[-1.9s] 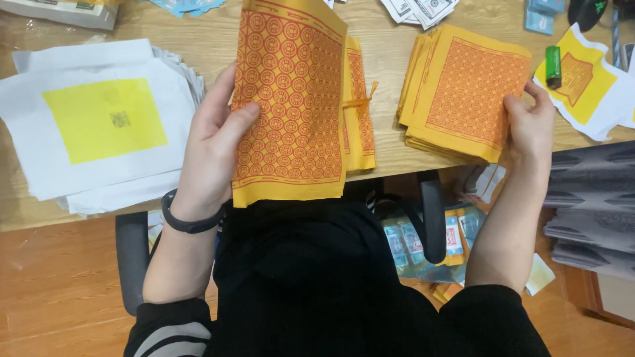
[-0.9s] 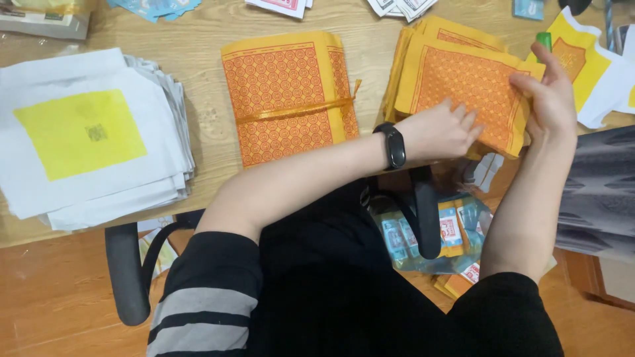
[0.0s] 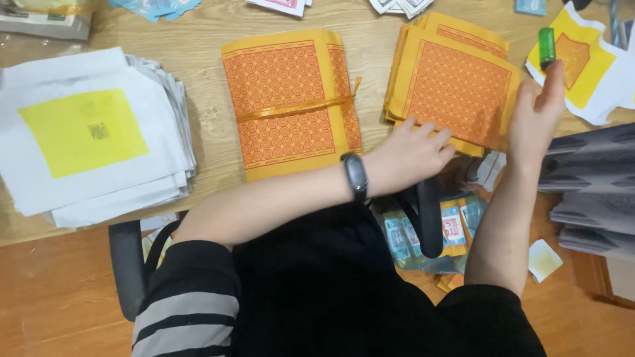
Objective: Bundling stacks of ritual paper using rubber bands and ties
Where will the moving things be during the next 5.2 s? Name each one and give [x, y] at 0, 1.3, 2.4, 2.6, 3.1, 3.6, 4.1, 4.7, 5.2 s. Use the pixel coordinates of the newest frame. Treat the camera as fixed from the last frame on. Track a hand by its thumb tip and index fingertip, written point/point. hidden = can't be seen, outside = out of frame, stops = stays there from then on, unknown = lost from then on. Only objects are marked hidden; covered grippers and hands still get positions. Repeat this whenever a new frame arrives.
yellow red-patterned paper sheaf: [283, 104] [294, 142] [322, 123] [317, 129] [315, 131] [313, 133] [313, 133] [300, 126] [276, 131]
yellow red-patterned paper sheaf: hidden hidden hidden hidden hidden hidden hidden [432, 114] [465, 92]
left hand: [437, 153]/[444, 147] [308, 215]/[310, 196] [326, 144]/[285, 76] [306, 137]/[287, 79] [307, 139]/[292, 85] [303, 137]/[288, 85] [299, 139]/[288, 86] [265, 115]/[267, 81] [235, 116]/[236, 85]
right hand: [526, 82]/[551, 58] [329, 171]/[325, 162] [313, 113]/[316, 98] [317, 115]/[317, 97] [314, 111]/[323, 95] [308, 114]/[318, 97] [313, 113]/[322, 99] [495, 86]/[501, 83] [515, 69]/[515, 75]

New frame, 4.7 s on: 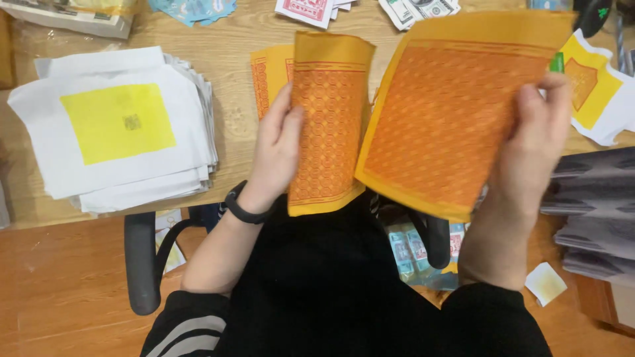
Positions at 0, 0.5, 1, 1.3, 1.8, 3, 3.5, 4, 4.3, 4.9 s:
yellow red-patterned paper sheaf: [327, 124] [304, 128] [316, 126] [386, 88] [483, 102] [471, 104] stops
yellow red-patterned paper sheaf: [456, 117] [480, 106] [480, 108] [478, 105] hidden hidden hidden hidden hidden hidden
left hand: [299, 108]/[302, 79] [269, 109]/[271, 81] [290, 105]/[301, 75] [363, 115]/[373, 69] [436, 148]/[473, 133] [355, 182]/[369, 160] [327, 180]/[338, 155] [310, 183]/[312, 152] [301, 178]/[280, 134] [259, 132]/[268, 104]
right hand: [519, 92]/[525, 89] [530, 86]/[530, 92] [528, 86]/[529, 84] [559, 78]/[525, 88] [549, 96]/[559, 74] unknown

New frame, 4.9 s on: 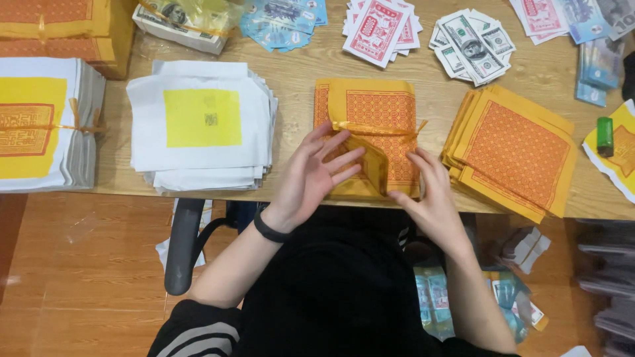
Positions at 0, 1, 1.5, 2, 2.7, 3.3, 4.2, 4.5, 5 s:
yellow red-patterned paper sheaf: [371, 144] [362, 210] [412, 175] [389, 152] [391, 151] [393, 148] [352, 126] [344, 129] [375, 118]
yellow red-patterned paper sheaf: hidden hidden hidden hidden hidden hidden [515, 127] [532, 152] [519, 152]
left hand: [322, 144]/[332, 124] [333, 215]/[339, 175] [353, 172]/[357, 131] [395, 187]/[386, 141] [386, 187]/[384, 146] [384, 189]/[380, 146] [321, 130]/[324, 109] [311, 129]/[319, 117] [342, 119]/[348, 96]
right hand: [391, 190]/[407, 154] [423, 210]/[410, 224] [426, 169]/[440, 199] [394, 160]/[393, 129] [390, 175]/[395, 133] [389, 177]/[394, 134] [581, 131]/[593, 119] [570, 158]/[575, 154] [590, 157]/[602, 150]

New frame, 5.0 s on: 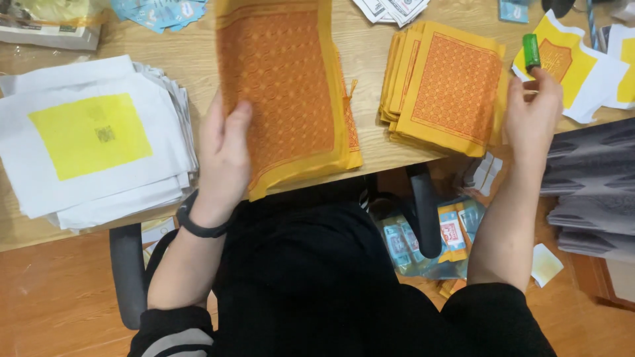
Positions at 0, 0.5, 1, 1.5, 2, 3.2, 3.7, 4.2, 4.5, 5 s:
yellow red-patterned paper sheaf: [283, 91] [463, 67] [460, 85] [452, 92] stops
yellow red-patterned paper sheaf: hidden [286, 98] [286, 98] [286, 98] [278, 109] [291, 127] [322, 109] [313, 65] [314, 99] [313, 105]
left hand: [242, 102]/[245, 71] [475, 98]/[514, 78] [438, 112]/[442, 99] [355, 170]/[360, 151] [300, 166]/[301, 151] [315, 185]/[317, 175] [299, 166]/[299, 134] [328, 138]/[292, 70] [314, 133]/[299, 76] [315, 138]/[304, 83]
right hand: [520, 78]/[530, 68] [531, 69]/[538, 27] [514, 92]/[522, 75] [528, 92]/[551, 80] [360, 145]/[346, 137] [335, 141]/[320, 144] [356, 88]/[363, 71] [308, 107]/[319, 77] [319, 114]/[322, 82] [321, 122]/[320, 89]

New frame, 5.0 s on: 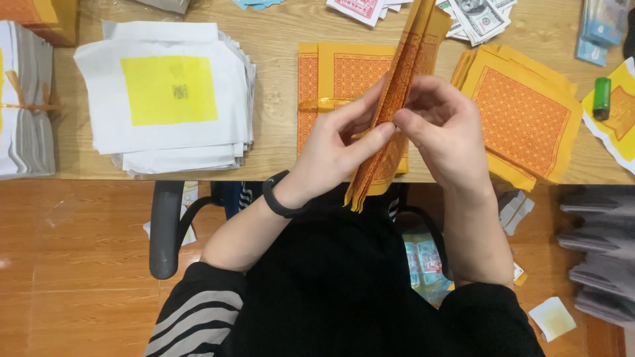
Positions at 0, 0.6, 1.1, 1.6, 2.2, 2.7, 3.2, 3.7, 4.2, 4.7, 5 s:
yellow red-patterned paper sheaf: [395, 99] [395, 100] [394, 100] [393, 101] [393, 101] [396, 101] [406, 95] [412, 96] [405, 95] [327, 96] [340, 97]
yellow red-patterned paper sheaf: hidden hidden hidden hidden hidden hidden hidden hidden hidden [536, 105] [528, 119]
left hand: [390, 130]/[390, 77] [389, 128]/[388, 79] [387, 124]/[389, 79] [388, 128]/[388, 80] [387, 128]/[390, 83] [386, 125]/[393, 85] [391, 128]/[399, 86] [388, 125]/[396, 92] [390, 129]/[386, 89] [308, 79]/[316, 55] [315, 81]/[325, 56]
right hand: [397, 117]/[400, 86] [399, 120]/[399, 88] [395, 116]/[398, 89] [396, 118]/[398, 88] [393, 117]/[401, 88] [392, 112]/[404, 88] [393, 114]/[406, 92] [399, 110]/[411, 86] [406, 108]/[416, 104] [602, 102]/[609, 80] [576, 115]/[584, 111]

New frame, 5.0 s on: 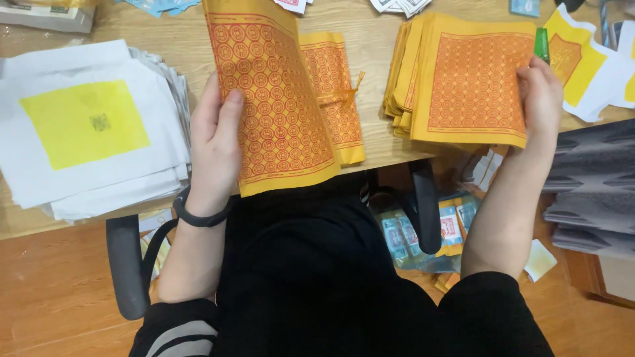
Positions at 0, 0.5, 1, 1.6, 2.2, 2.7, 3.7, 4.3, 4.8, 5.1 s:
yellow red-patterned paper sheaf: [273, 101] [330, 81] [472, 81] [473, 84] [465, 84] [458, 87] stops
yellow red-patterned paper sheaf: hidden hidden [309, 89] [309, 89] [309, 89] [309, 89] [309, 153] [331, 159] [312, 131] [311, 128]
left hand: [236, 92]/[243, 62] [301, 51]/[305, 1] [479, 125]/[507, 119] [447, 110]/[450, 100] [439, 62]/[407, 47] [308, 181]/[318, 154] [292, 169]/[290, 143] [283, 162]/[250, 111] [323, 166]/[302, 107] [320, 168]/[298, 106]
right hand: [518, 72]/[525, 67] [526, 74]/[533, 66] [524, 81]/[541, 48] [520, 80]/[548, 55] [519, 93]/[522, 73] [389, 161]/[378, 148] [317, 218]/[314, 210] [369, 157]/[370, 152] [313, 136]/[317, 107] [312, 138]/[320, 106]

